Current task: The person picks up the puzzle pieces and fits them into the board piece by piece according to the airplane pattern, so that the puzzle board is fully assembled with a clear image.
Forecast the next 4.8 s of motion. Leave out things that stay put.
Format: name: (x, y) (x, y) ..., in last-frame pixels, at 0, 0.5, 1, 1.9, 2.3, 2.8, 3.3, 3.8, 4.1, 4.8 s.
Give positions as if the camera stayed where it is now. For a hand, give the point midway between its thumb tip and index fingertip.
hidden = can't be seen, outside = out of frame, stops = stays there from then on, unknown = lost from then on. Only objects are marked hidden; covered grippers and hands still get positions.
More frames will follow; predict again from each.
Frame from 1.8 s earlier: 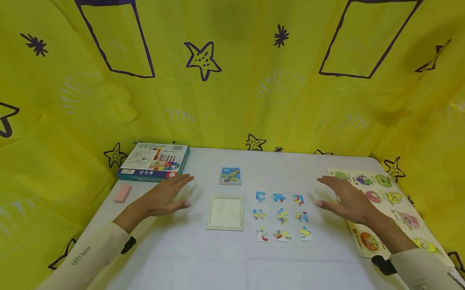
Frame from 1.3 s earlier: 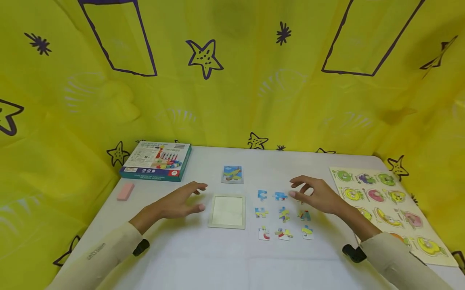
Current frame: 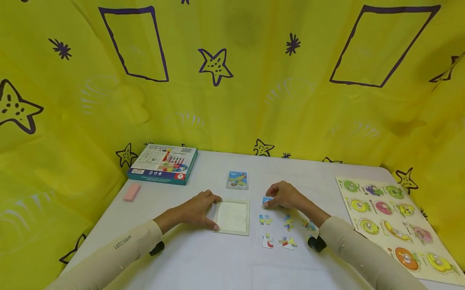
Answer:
blue sky corner puzzle piece: (267, 201) (267, 201) (268, 201) (260, 199) (251, 201) (242, 205) (231, 207) (226, 206) stops
right hand: (269, 202) (269, 203) (269, 203) (261, 202) (252, 203) (244, 203) (234, 207) (230, 207) stops

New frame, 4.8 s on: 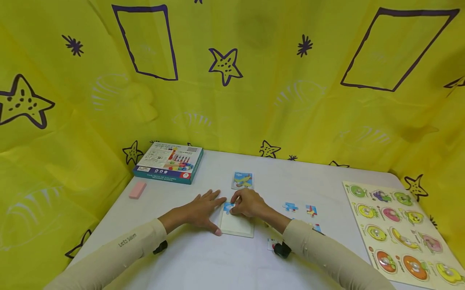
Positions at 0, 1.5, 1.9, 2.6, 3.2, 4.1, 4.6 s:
blue sky edge puzzle piece: (291, 207) (291, 207) (290, 207) (290, 206) (289, 205) (269, 202) (251, 206)
right hand: (234, 209) (280, 199) (295, 206) (295, 208) (294, 210) (273, 203) (256, 206)

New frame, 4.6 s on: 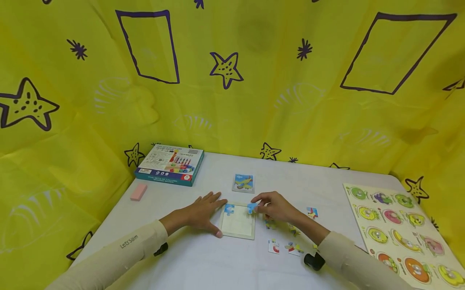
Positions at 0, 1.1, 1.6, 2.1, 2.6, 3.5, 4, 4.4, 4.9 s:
blue sky edge puzzle piece: (252, 208) (238, 206) stops
right hand: (257, 207) (243, 207) (243, 211) (243, 212) (244, 213) (245, 210) (263, 210) (286, 205) (311, 209)

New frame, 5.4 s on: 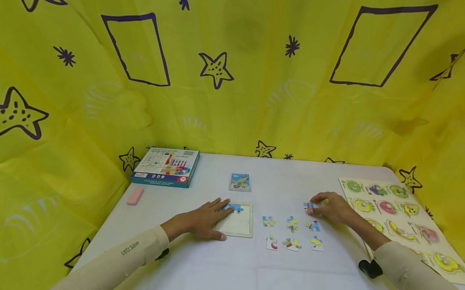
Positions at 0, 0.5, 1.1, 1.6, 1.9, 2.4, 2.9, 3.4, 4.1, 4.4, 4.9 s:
puzzle piece with red airplane tail: (309, 208) (309, 207) (308, 204) (301, 203) (293, 204) (270, 204) (257, 203) (245, 207) stops
right hand: (312, 208) (313, 209) (311, 205) (302, 203) (294, 203) (272, 203) (259, 204) (249, 207) (248, 212) stops

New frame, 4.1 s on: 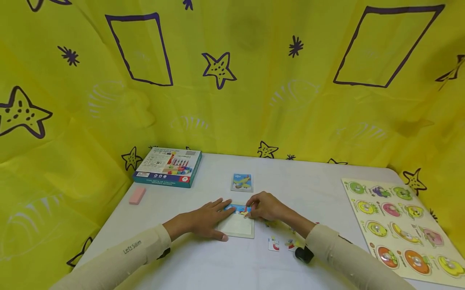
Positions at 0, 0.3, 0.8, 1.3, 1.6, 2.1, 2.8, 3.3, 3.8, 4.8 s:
right hand: (250, 213) (251, 214) (250, 212) (253, 209) (261, 210) (275, 222) (276, 224) (277, 226) (277, 227) (269, 221)

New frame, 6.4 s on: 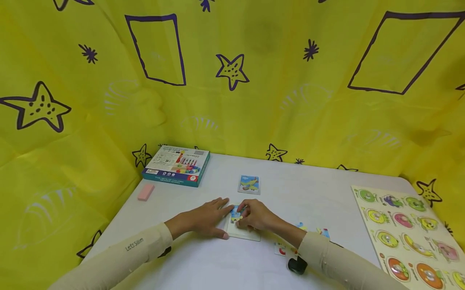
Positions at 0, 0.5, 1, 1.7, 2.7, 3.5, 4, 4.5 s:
right hand: (240, 220) (240, 220) (240, 220) (240, 220) (242, 219) (283, 211) (303, 226) (304, 230)

